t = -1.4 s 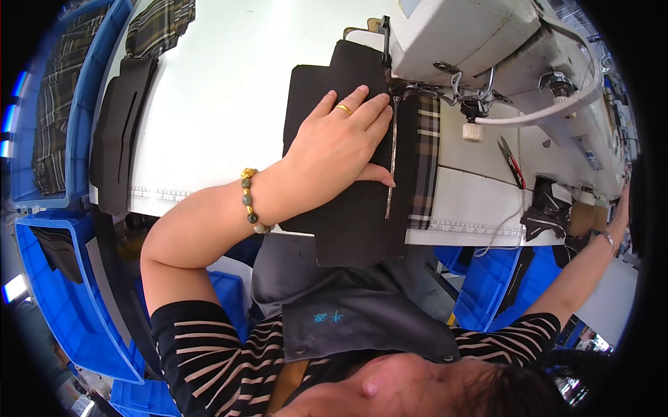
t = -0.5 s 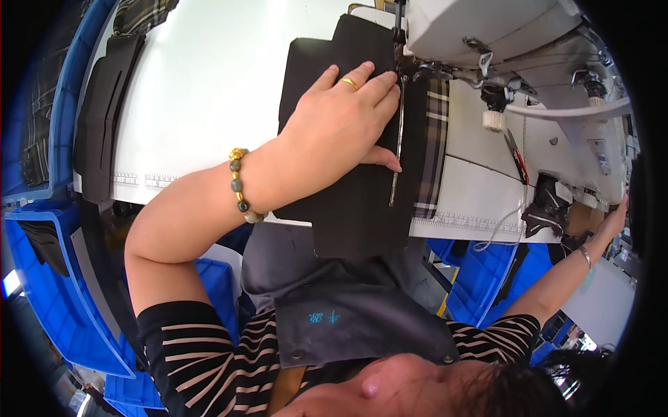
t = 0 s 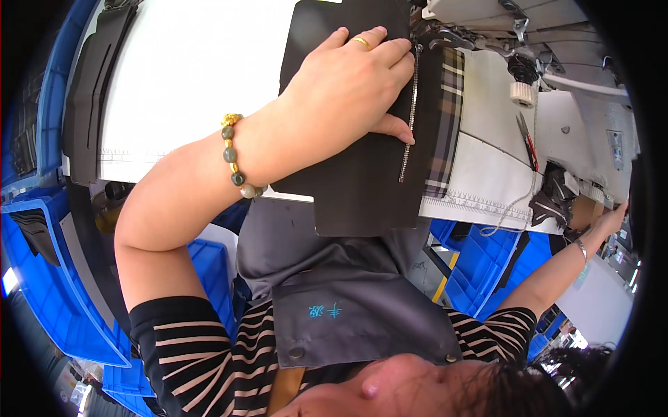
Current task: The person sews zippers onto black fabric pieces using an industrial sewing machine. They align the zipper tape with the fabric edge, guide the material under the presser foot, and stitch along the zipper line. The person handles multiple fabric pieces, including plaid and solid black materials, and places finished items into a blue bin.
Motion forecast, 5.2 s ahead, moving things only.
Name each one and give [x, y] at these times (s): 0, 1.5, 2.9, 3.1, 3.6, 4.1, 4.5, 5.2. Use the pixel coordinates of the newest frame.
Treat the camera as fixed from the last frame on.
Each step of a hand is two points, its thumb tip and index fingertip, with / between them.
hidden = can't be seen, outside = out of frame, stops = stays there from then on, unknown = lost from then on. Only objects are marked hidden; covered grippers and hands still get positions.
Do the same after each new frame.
black fabric panel with zipper and plaid lining: [376, 115] [375, 111] [369, 107] [372, 106] [371, 108] [370, 109] [369, 105] [372, 92]
left hand: [399, 127]/[409, 52] [396, 131]/[407, 54] [384, 130]/[399, 57] [385, 131]/[399, 58] [381, 135]/[398, 61] [375, 139]/[395, 66] [380, 134]/[398, 62] [383, 123]/[399, 52]
right hand: [624, 199]/[620, 194] [611, 199]/[610, 190] [462, 75]/[467, 52] [497, 55]/[491, 48] [440, 94]/[449, 65] [398, 140]/[410, 76] [400, 132]/[412, 73] [402, 122]/[419, 72]

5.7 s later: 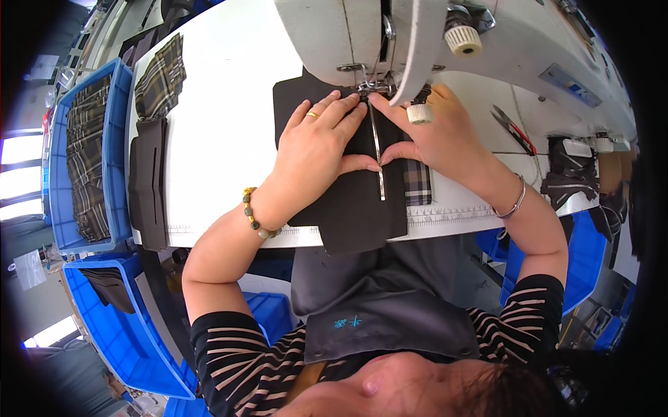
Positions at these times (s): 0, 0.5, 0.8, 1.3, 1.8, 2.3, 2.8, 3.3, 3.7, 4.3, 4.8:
black fabric panel with zipper and plaid lining: [353, 146] [348, 145] [346, 124] [342, 110] [337, 102] [334, 103] [332, 98] [319, 86] [304, 77] [307, 74] [310, 76]
left hand: [370, 165]/[361, 105] [370, 204]/[367, 144] [367, 184]/[362, 124] [368, 169]/[361, 107] [369, 163]/[358, 103] [360, 169]/[359, 128] [364, 167]/[364, 123] [365, 154]/[361, 115] [356, 127]/[354, 115] [352, 116]/[351, 109] [357, 134]/[365, 114]
right hand: [391, 159]/[386, 111] [397, 206]/[384, 153] [393, 188]/[380, 135] [389, 175]/[380, 126] [388, 171]/[383, 124] [385, 176]/[378, 144] [383, 175]/[381, 141] [384, 155]/[387, 128] [395, 164]/[402, 159] [397, 137]/[384, 123] [393, 142]/[393, 135]

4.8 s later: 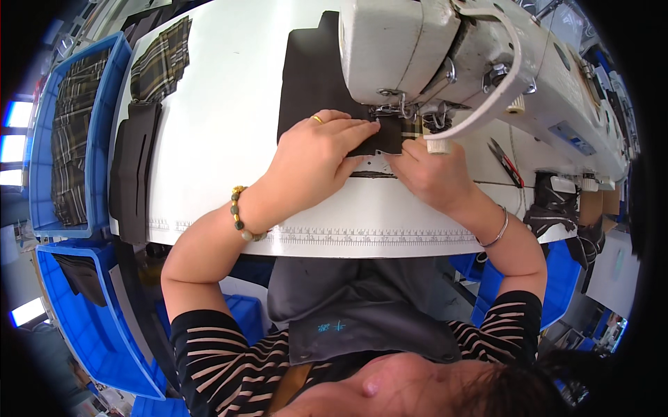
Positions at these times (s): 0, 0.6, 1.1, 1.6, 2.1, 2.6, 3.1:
left hand: [360, 150]/[371, 131] [347, 168]/[369, 143] [366, 171]/[373, 140] [364, 158]/[375, 131] [365, 155]/[375, 129] [365, 152]/[375, 126] [364, 147]/[374, 122]
right hand: [393, 161]/[394, 154] [401, 170]/[409, 177] [395, 166]/[389, 143] [396, 158]/[388, 136] [420, 126]/[413, 132] [394, 150]/[388, 127] [390, 148]/[394, 137]

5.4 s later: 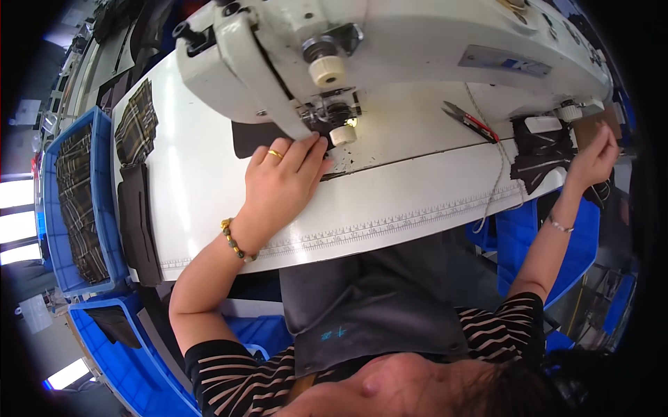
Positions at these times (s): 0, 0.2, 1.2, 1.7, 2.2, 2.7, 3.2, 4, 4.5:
black fabric panel with zipper and plaid lining: [269, 133] [280, 139] [367, 115] [368, 113] [374, 112] [388, 102] [364, 111] [359, 116] [358, 107]
red and black thread snips: [472, 122] [469, 121] [495, 115] stops
left hand: [322, 161]/[318, 137] [358, 159]/[343, 117] [345, 178]/[333, 147] [354, 145]/[350, 116] [332, 135]/[344, 112] [352, 129]/[359, 109] [323, 155]/[328, 138] [285, 124]/[299, 96] [293, 126]/[295, 113]
right hand: [588, 115]/[587, 109] [483, 131]/[489, 123] unknown

